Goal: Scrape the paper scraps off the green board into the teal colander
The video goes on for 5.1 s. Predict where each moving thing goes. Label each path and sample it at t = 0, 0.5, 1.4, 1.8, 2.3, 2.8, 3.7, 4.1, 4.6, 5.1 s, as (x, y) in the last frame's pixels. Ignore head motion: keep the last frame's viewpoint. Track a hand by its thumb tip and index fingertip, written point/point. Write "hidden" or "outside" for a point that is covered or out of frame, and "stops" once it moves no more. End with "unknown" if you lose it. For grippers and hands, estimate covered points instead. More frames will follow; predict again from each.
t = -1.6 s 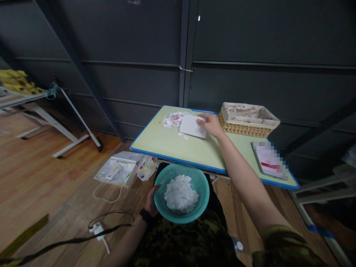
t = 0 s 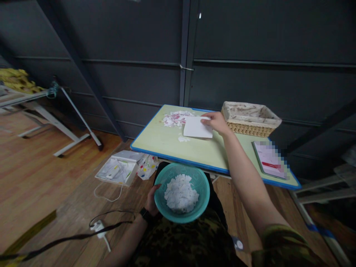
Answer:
teal plastic colander: (182, 194) (180, 191) (177, 190) stops
white plastic scraper: (197, 128) (196, 132) (202, 130) (194, 139) (190, 132) (192, 139) (197, 124) (195, 130) (197, 133) (193, 136)
left hand: (163, 186)/(165, 186) (159, 181)/(161, 182) (154, 175)/(158, 174) (154, 174)/(158, 174) stops
right hand: (201, 122)/(198, 120) (199, 124)/(196, 123) (206, 127)/(206, 124) (197, 139)/(200, 132) (196, 133)/(201, 127) (196, 136)/(200, 131) (201, 120)/(202, 119) (198, 124)/(197, 123) (199, 126)/(198, 125) (195, 128)/(194, 128)

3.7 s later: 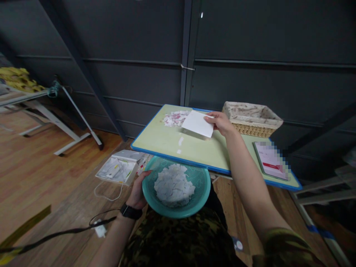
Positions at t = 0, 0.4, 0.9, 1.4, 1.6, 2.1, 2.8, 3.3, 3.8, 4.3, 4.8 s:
white plastic scraper: (198, 124) (195, 130) (197, 132) (194, 136) (194, 131) (194, 133) (191, 137) (185, 149) (199, 124) (194, 127) (185, 126)
right hand: (202, 120)/(203, 119) (199, 124)/(197, 122) (200, 126)/(198, 125) (196, 128)/(195, 127) (197, 125)/(196, 124) (197, 126)/(195, 125) (194, 132)/(194, 128) (189, 142)/(189, 138) (205, 119)/(205, 118) (200, 124)/(200, 124) (192, 124)/(190, 122)

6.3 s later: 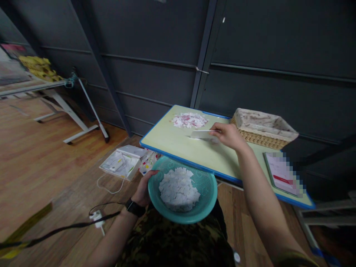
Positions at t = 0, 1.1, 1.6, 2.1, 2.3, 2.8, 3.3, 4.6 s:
teal plastic colander: (182, 190) (184, 192) (183, 193) (184, 193) (181, 189) (177, 185) (179, 186) hidden
white plastic scraper: (202, 135) (196, 144) (192, 147) (210, 137) (200, 135) (191, 139) (189, 158) (209, 125)
right hand: (212, 133)/(211, 134) (204, 151)/(204, 153) (202, 159)/(198, 159) (216, 140)/(216, 141) (206, 137)/(206, 137) (200, 141)/(199, 141) (201, 164)/(198, 163) (216, 124)/(216, 123)

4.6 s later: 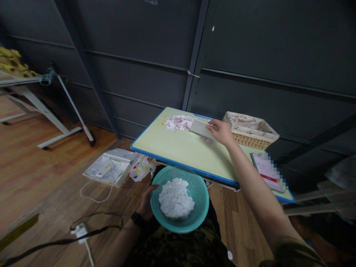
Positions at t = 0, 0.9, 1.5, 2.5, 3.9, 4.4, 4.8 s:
white plastic scraper: (201, 128) (196, 128) (192, 130) (194, 129) (176, 136) (193, 134) (196, 125)
right hand: (208, 127)/(208, 126) (204, 127)/(202, 125) (200, 129)/(198, 127) (202, 128)/(201, 126) (174, 144)/(172, 145) (194, 140)/(192, 137) (202, 121)/(201, 119)

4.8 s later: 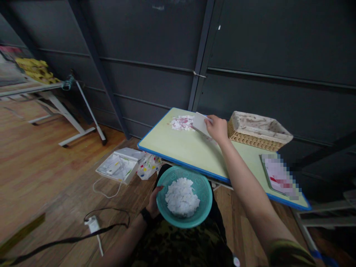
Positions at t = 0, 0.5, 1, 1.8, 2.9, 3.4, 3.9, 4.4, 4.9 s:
teal plastic colander: (184, 197) (183, 196) (183, 196) (183, 196) hidden (184, 196) (184, 196) (184, 196) (179, 189)
white plastic scraper: (201, 124) (199, 126) (195, 126) (193, 127) (196, 129) (189, 129) (193, 132) (193, 136) (197, 140)
pile of white and pink paper scraps: (183, 123) (186, 123) (187, 123) (188, 123) (185, 125) (185, 123) (191, 124) stops
right hand: (208, 120)/(207, 118) (205, 124)/(204, 122) (201, 125)/(199, 123) (199, 126)/(197, 125) (203, 124)/(200, 123) (196, 127)/(193, 125) (199, 126)/(196, 125) (198, 129)/(195, 129) (199, 130)/(199, 131)

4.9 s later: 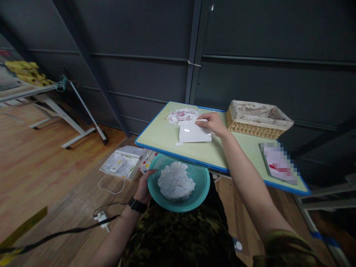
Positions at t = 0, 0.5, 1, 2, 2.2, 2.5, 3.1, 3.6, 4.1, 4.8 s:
white plastic scraper: (194, 133) (190, 136) (189, 149) (199, 130) (198, 129) (196, 125) (193, 122) (193, 129) (199, 122) (197, 127)
right hand: (195, 123)/(195, 124) (192, 128)/(193, 129) (190, 140)/(188, 139) (203, 122)/(200, 123) (202, 121)/(200, 122) (202, 119)/(201, 119) (198, 116)/(196, 114) (197, 120)/(194, 120) (205, 115)/(204, 114) (201, 118)/(200, 119)

